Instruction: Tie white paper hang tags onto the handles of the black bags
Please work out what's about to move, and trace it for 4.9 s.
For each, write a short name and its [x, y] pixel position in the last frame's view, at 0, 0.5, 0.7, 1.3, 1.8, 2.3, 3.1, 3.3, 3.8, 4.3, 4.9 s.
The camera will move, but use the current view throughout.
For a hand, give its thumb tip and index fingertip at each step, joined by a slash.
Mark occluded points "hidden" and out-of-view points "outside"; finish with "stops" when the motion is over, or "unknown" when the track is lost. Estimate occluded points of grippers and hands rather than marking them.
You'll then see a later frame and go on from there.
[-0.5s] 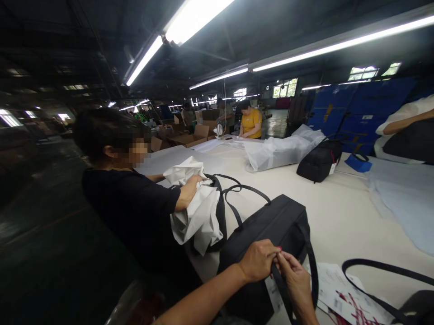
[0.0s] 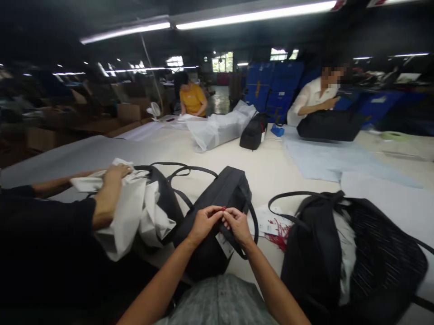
left hand: [224, 212]/[226, 210] [224, 213]/[225, 212] [224, 215]/[227, 215] [225, 219]/[229, 221] [224, 214]/[226, 216] [224, 211]/[224, 212] [223, 213]/[224, 213] [223, 214]/[225, 214] [223, 211]/[223, 212] stops

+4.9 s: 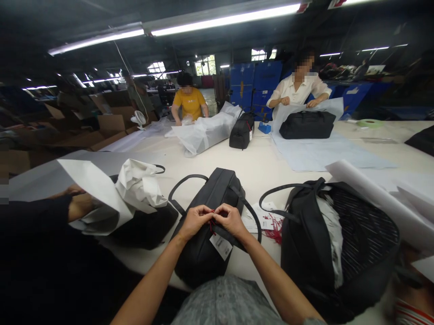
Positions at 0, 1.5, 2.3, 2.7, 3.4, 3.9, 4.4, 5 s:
left hand: [215, 213]/[213, 214] [213, 223]/[213, 220] [213, 219]/[214, 218] [213, 216]/[213, 217] [214, 224]/[214, 222] [215, 222]/[215, 222] [215, 224]/[217, 223] [215, 227]/[217, 228]
right hand: [214, 214]/[215, 216] [213, 220]/[214, 223] [212, 216]/[214, 218] [216, 218]/[213, 220] [213, 223]/[213, 223] [217, 219]/[219, 220] [216, 226]/[211, 222] [220, 228]/[220, 231]

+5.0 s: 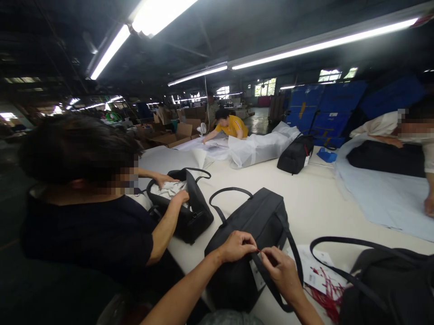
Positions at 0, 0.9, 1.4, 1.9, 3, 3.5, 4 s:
white hang tag with red string: [258, 274] [264, 270] [260, 272] [259, 267] [277, 295] [273, 289] [277, 285]
left hand: [257, 250]/[258, 252] [255, 252]/[256, 257] [256, 233]/[253, 236] [255, 233]/[255, 226] [258, 241]/[259, 241] [250, 220]/[251, 225] [246, 219]/[243, 221]
right hand: [262, 254]/[261, 258] [266, 263]/[267, 269] [306, 260]/[296, 257] [248, 275]/[265, 248] [275, 294]/[272, 291] [278, 293]/[274, 293] [276, 286]/[279, 278]

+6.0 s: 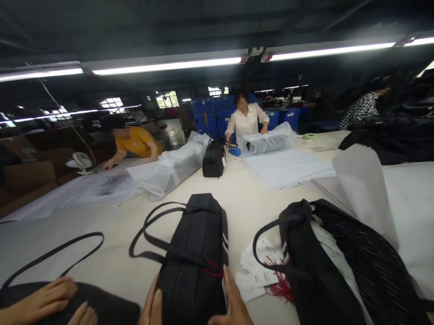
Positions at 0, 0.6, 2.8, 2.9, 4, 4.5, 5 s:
black bag with striped trim: [195, 260] [206, 222] [235, 176] stops
bunch of white tags with red strings: [263, 274] [256, 270] [253, 280] [253, 280] [253, 302] [254, 306] [255, 312]
left hand: [161, 284]/[161, 270] [179, 238]/[176, 232] unknown
right hand: [210, 317]/[224, 262] [267, 246]/[273, 241] [270, 268]/[271, 258] [269, 269]/[270, 260] outside/[280, 321] outside/[260, 317] outside/[263, 322]

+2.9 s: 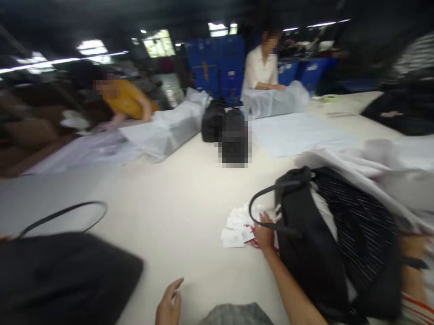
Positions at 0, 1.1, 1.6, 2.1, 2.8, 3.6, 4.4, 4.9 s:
white hang tag with red string: hidden hidden hidden hidden hidden [186, 282] outside outside
bunch of white tags with red strings: [241, 228] [239, 243] [240, 245] [239, 250] [237, 249] [243, 239] [250, 240] [250, 240]
right hand: [257, 222]/[259, 215] [261, 263]/[259, 255] [247, 261]/[243, 252] [247, 260]/[245, 255] [241, 276]/[238, 270] [263, 239]/[257, 241] [202, 273]/[197, 274] [196, 313]/outside

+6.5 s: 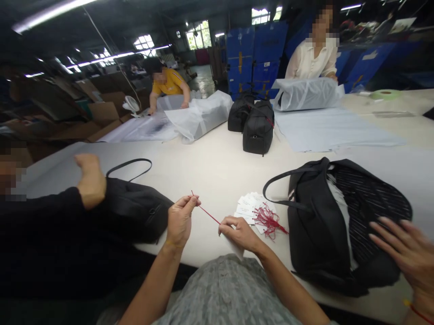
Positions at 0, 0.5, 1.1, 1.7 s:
white hang tag with red string: [235, 246] [229, 250] [220, 263] [255, 235]
left hand: [198, 198]/[197, 199] [215, 224]/[218, 229] [214, 237]/[218, 239] [144, 194]/[143, 186]
right hand: [218, 227]/[218, 235] [221, 248]/[219, 255] [216, 251]/[217, 262] [251, 225]/[251, 229]

